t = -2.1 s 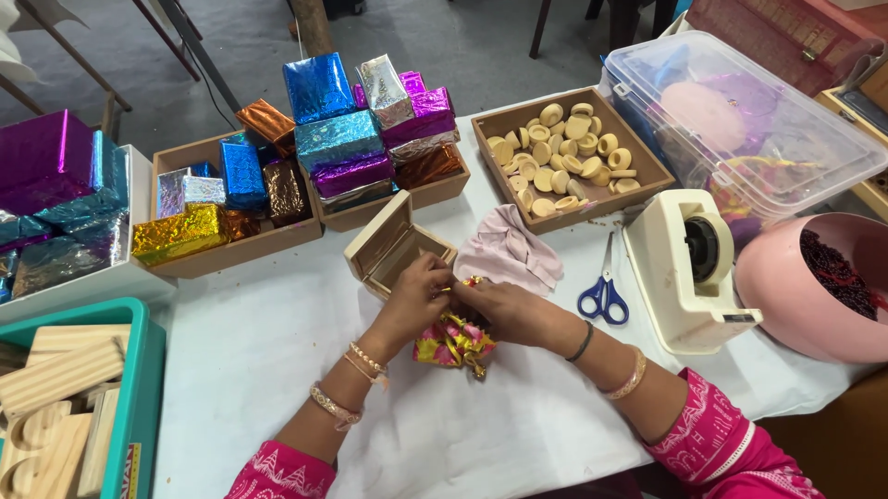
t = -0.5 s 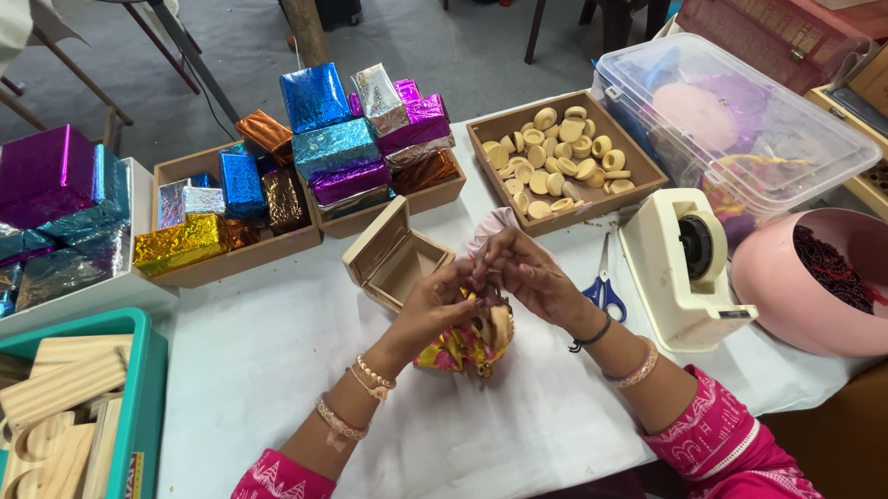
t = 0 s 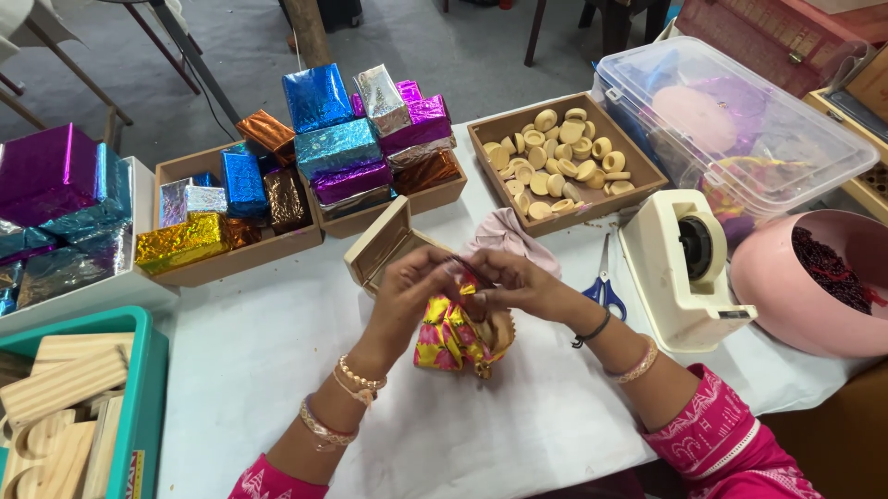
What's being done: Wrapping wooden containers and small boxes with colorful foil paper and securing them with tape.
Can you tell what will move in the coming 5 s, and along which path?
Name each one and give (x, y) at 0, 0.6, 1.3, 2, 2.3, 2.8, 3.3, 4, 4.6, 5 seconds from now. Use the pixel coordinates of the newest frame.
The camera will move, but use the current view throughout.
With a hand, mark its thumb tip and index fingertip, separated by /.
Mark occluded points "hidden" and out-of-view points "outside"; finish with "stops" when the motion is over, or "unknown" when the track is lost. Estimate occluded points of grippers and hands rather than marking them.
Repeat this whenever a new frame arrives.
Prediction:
yellow and pink floral pouch: (459, 334) (459, 334) (459, 334) (425, 366) (433, 361) (439, 359) (448, 358) (474, 355) stops
dark bead string with red tassel: (469, 268) (488, 226) (498, 309) (492, 307) (520, 303) (554, 308) (552, 353) (848, 236) (793, 238) hidden
left hand: (453, 273)/(463, 272) (433, 256)/(440, 256) (451, 292)/(447, 274) (468, 300)/(465, 291) (464, 298)/(460, 290) (460, 304)/(458, 295) (461, 302)/(461, 294) stops
right hand: (482, 296)/(467, 265) (569, 207)/(546, 221) (475, 329)/(448, 311) (469, 339)/(460, 338) (491, 325)/(498, 338) (561, 314)/(571, 311) (586, 345)/(583, 346) (878, 183)/(860, 182) (792, 242)/(781, 235) (795, 237)/(790, 235)

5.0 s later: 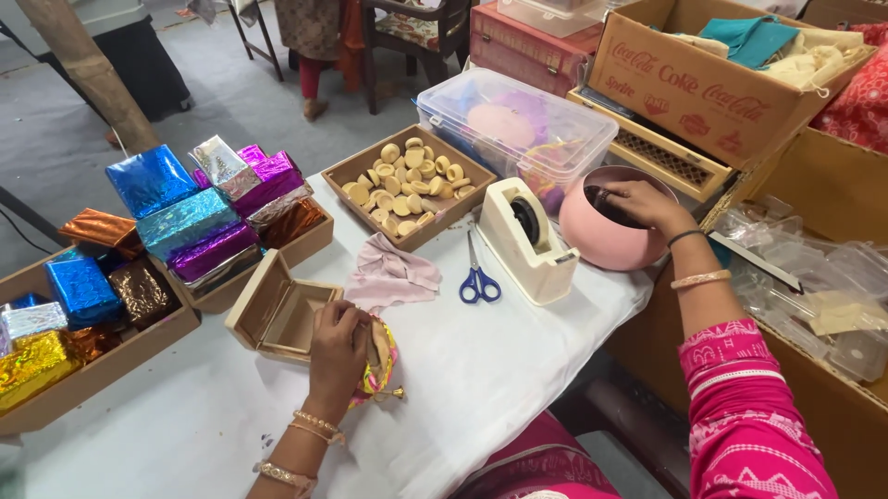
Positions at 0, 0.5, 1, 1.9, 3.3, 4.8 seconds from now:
yellow and pink floral pouch: (376, 362) (377, 360) (375, 353) (375, 344) (370, 347) (380, 305)
dark bead string with red tassel: hidden (636, 185) (579, 155) (362, 285) (353, 323) hidden
left hand: (365, 324)/(365, 320) (371, 332)/(370, 317) (361, 330)/(369, 311) (336, 322)/(347, 291) (330, 311)/(344, 290) (325, 293)/(321, 277)
right hand: (605, 199)/(603, 198) (644, 155)/(634, 164) (602, 110)/(585, 122) (367, 246)/(358, 266) (373, 322)/(381, 306) (375, 255)/(373, 237)

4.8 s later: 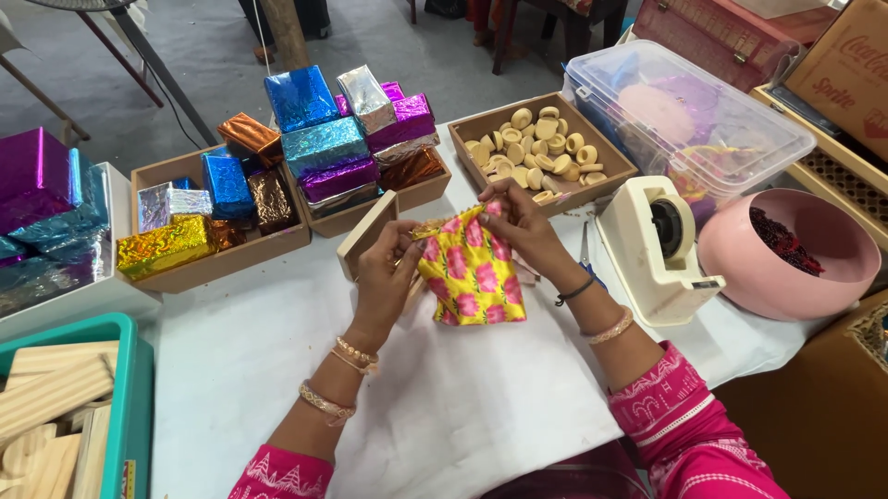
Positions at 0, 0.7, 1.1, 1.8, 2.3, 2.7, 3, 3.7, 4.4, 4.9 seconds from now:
yellow and pink floral pouch: (469, 270) (468, 283) (470, 279) (465, 275) (456, 295) (406, 259) (397, 249) (401, 259) stops
left hand: (422, 245)/(422, 228) (406, 230)/(407, 221) (449, 264)/(441, 240) (448, 271)/(435, 241) (454, 297)/(458, 274) (401, 249)/(403, 235) (394, 258)/(379, 219) (394, 263)/(387, 242) (380, 267)/(381, 238) (378, 276)/(386, 253)
right hand: (482, 219)/(483, 201) (468, 261)/(462, 238) (472, 227)/(464, 225) (459, 259)/(449, 250) (441, 296)/(429, 281) (412, 256)/(387, 234) (402, 241)/(374, 217) (406, 260)/(382, 230) (410, 245)/(392, 224) (412, 237)/(392, 222)

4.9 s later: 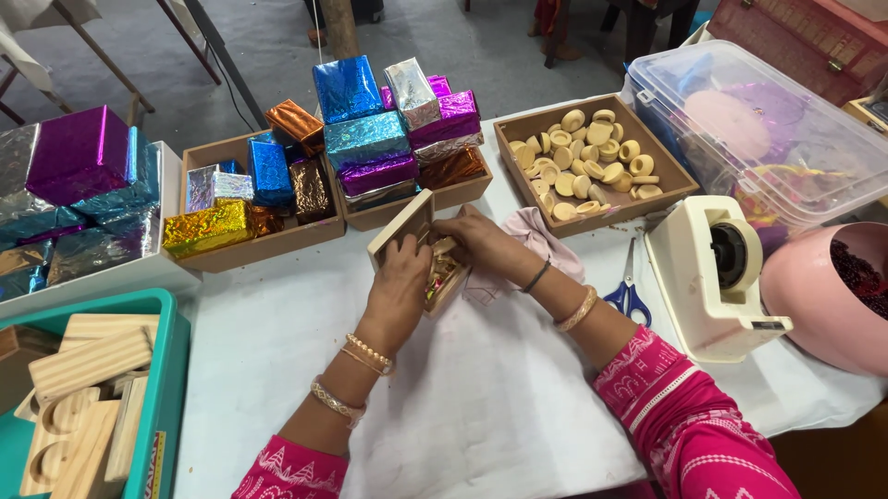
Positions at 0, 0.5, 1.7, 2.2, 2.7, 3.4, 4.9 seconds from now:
small hinged wooden box: (416, 249) (419, 251) (422, 251) (413, 250) (424, 249) (434, 256) (436, 252)
yellow and pink floral pouch: (440, 270) (443, 264) (441, 264) (439, 275) (427, 284) (436, 278) (432, 268)
left hand: (415, 283)/(424, 261) (423, 280)/(436, 258) (426, 289)/(445, 274) (428, 287)/(428, 273) (427, 268)/(416, 269) (436, 272)/(403, 245) (400, 262)/(404, 236)
right hand: (452, 245)/(433, 229) (445, 243)/(435, 227) (448, 228)/(436, 216) (442, 275)/(425, 247) (434, 274)/(429, 256) (448, 266)/(437, 248) (469, 258)/(453, 254)

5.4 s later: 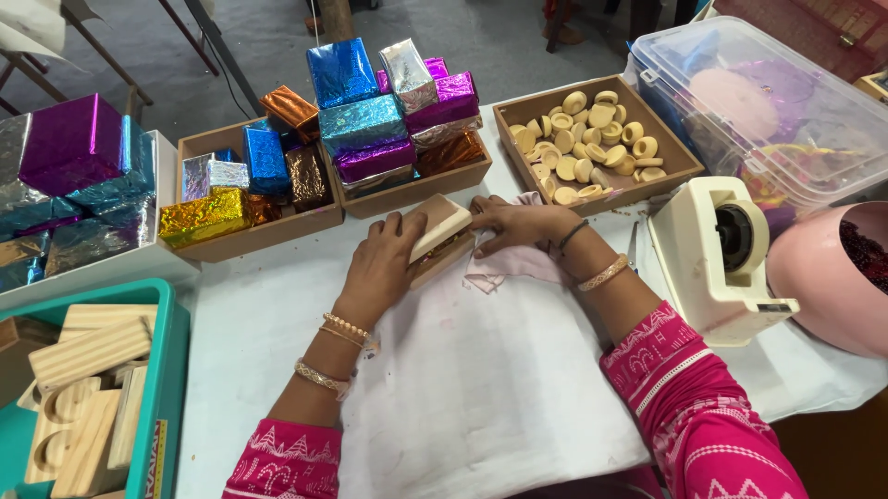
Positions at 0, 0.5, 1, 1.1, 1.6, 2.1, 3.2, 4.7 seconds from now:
small hinged wooden box: (438, 236) (440, 238) (441, 239) (440, 239) (437, 241) (433, 241) (403, 245) (423, 252)
clear plastic bin lid: (763, 105) (763, 105) (763, 105) (763, 105) (763, 105) (763, 105) (763, 105) (808, 84)
left hand: (411, 265)/(420, 217) (423, 266)/(426, 214) (423, 266)/(426, 215) (425, 267)/(427, 216) (436, 292)/(433, 222) (423, 290)/(433, 226) (455, 291)/(457, 258) (689, 164)/(686, 155)
right hand: (478, 257)/(462, 234) (488, 261)/(467, 241) (494, 267)/(476, 236) (497, 263)/(477, 238) (494, 249)/(512, 246) (469, 266)/(464, 230) (492, 258)/(500, 232) (806, 165)/(809, 137)

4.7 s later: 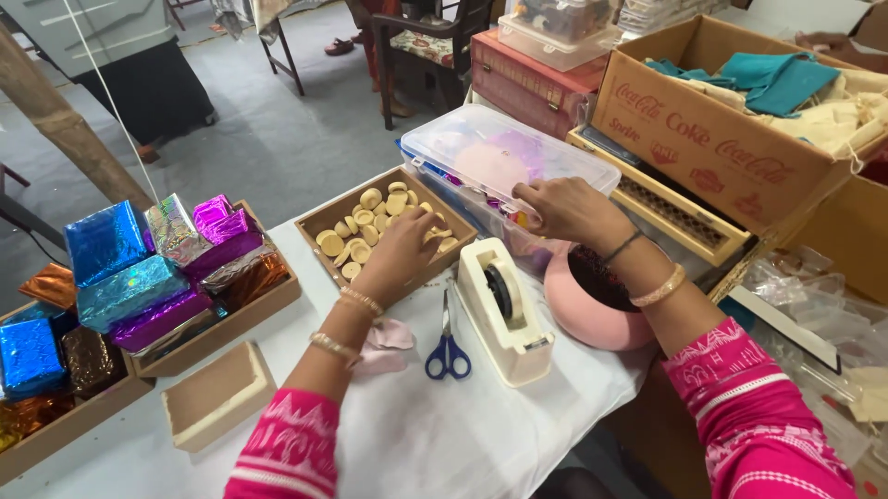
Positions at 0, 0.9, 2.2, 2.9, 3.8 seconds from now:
clear plastic bin lid: (508, 159) (509, 133) (511, 130) (503, 144) (519, 140)
purple and silver foil sheet: (524, 155) (524, 155) (495, 179) (457, 175) (446, 166)
left hand: (442, 241)/(439, 234) (467, 182)/(463, 183) (461, 198)/(467, 181) (447, 200)/(457, 189) (371, 192)/(382, 186)
right hand: (532, 219)/(525, 198) (541, 184)/(546, 177) (516, 188)/(504, 175) (473, 141)/(467, 128) (500, 146)/(499, 137)

